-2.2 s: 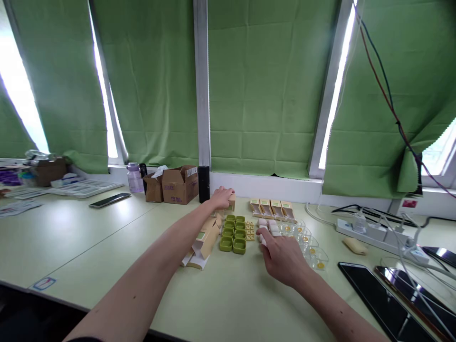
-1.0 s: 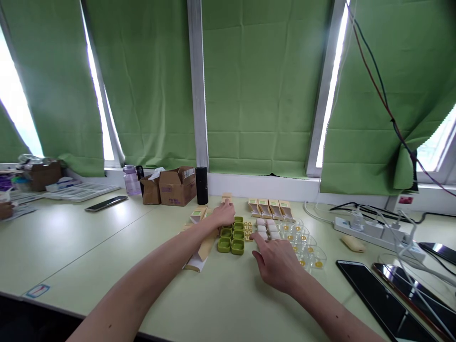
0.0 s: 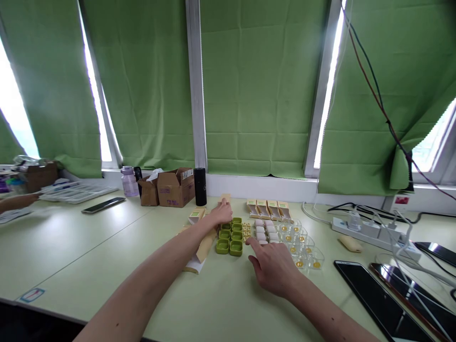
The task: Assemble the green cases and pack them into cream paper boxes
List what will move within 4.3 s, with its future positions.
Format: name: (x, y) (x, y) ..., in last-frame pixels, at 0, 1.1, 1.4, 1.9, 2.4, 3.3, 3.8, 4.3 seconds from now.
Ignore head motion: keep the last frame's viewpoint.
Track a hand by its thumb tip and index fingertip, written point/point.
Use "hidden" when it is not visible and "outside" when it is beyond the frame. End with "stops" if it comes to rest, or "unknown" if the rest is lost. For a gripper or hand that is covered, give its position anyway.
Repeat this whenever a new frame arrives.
green plastic case: (236, 248) (236, 248) (236, 250) (238, 250) (244, 243) (246, 235) stops
left hand: (234, 217)/(232, 210) (230, 248)/(230, 249) (231, 254)/(229, 255) (230, 255)/(226, 259) (237, 249)/(234, 257) (239, 242)/(243, 234) (241, 242)/(242, 229) (238, 236)/(237, 232)
right hand: (255, 258)/(250, 248) (250, 269)/(249, 271) (250, 270)/(249, 271) (252, 261)/(249, 255) (252, 253)/(245, 235) (254, 243)/(253, 228) (252, 245)/(252, 228) (252, 248)/(250, 226)

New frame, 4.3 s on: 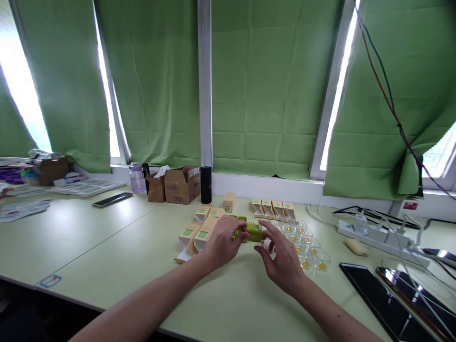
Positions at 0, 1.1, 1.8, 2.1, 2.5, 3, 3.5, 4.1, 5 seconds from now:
green plastic case: (254, 232) (256, 234) (257, 237) (250, 232) (246, 222) stops
left hand: (248, 232)/(247, 229) (244, 235)/(247, 239) (250, 243)/(256, 230) (250, 239)/(254, 224) (248, 230)/(245, 215) stops
right hand: (261, 245)/(259, 223) (259, 246)/(259, 228) (255, 245)/(255, 232) (263, 237)/(257, 230) (260, 249)/(253, 245) (256, 251)/(254, 247) (257, 252)/(254, 250) (260, 250)/(253, 247) (268, 234)/(257, 232)

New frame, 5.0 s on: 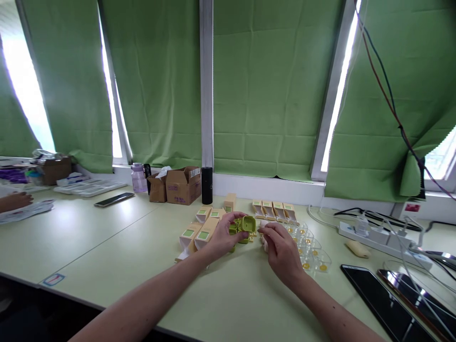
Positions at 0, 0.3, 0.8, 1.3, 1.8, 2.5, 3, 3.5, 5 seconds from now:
green plastic case: (248, 224) (249, 227) (251, 229) (251, 230) (253, 232) (251, 235) (251, 236) (251, 236) (255, 236)
small yellow plastic insert: (259, 231) (262, 229) (270, 229) (263, 229) (260, 232) (257, 233) hidden hidden hidden
left hand: (249, 234)/(245, 217) (248, 237)/(247, 220) (250, 240)/(248, 223) (249, 241)/(248, 222) (251, 243)/(250, 224) (253, 246)/(253, 228) (255, 249)/(253, 229) (255, 250)/(254, 231) (249, 234)/(248, 241)
right hand: (269, 235)/(258, 232) (267, 228)/(262, 226) (271, 223)/(267, 233) (264, 230)/(264, 228) (261, 235)/(261, 231) (264, 237)/(257, 234) (262, 237)/(255, 240) (260, 238)/(255, 241) (262, 242)/(257, 230)

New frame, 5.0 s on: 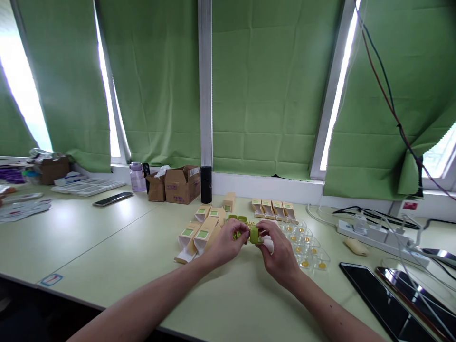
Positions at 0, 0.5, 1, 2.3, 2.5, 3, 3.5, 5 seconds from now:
left hand: (248, 232)/(247, 240) (250, 233)/(248, 238) (250, 232)/(247, 238) (250, 231)/(247, 238) (250, 230)/(246, 237) (249, 230)/(245, 236) (248, 229)/(244, 235) (252, 240)/(254, 225)

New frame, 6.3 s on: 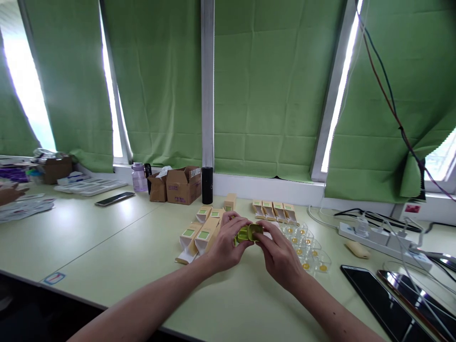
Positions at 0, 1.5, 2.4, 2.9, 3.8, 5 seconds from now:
green plastic case: (253, 233) (256, 235) (254, 232) (245, 226) stops
white rounded plastic piece: (270, 246) (270, 246) (270, 246) (270, 246) (267, 244) (267, 231)
left hand: (252, 240)/(253, 226) (249, 238)/(258, 227) (249, 240)/(256, 226) (244, 236)/(246, 220) (244, 232)/(242, 216) (244, 234)/(244, 217)
right hand: (263, 240)/(250, 234) (263, 230)/(258, 231) (259, 239)/(256, 229) (271, 233)/(267, 227) (272, 246)/(267, 242) (269, 235)/(267, 225)

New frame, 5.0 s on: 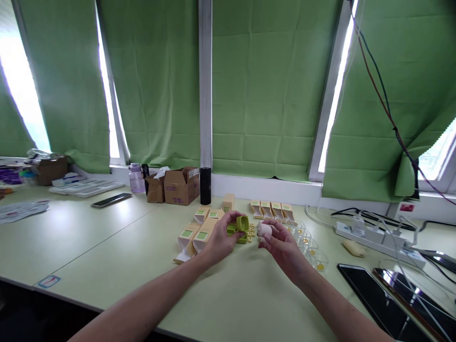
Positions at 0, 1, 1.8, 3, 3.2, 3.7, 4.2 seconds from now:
green plastic case: (242, 223) (245, 228) (249, 235) (250, 234) stops
white rounded plastic piece: (264, 231) (263, 229) (259, 236) stops
left hand: (242, 234)/(242, 218) (242, 238)/(246, 222) (248, 243)/(253, 228) (251, 243)/(252, 227) (249, 241)/(255, 224) (256, 239)/(261, 228) (256, 236)/(262, 229)
right hand: (266, 235)/(265, 225) (261, 232)/(260, 225) (255, 235)/(252, 240) (257, 233)/(255, 233) (257, 232)/(256, 236) (256, 243)/(249, 230) (258, 241)/(250, 231)

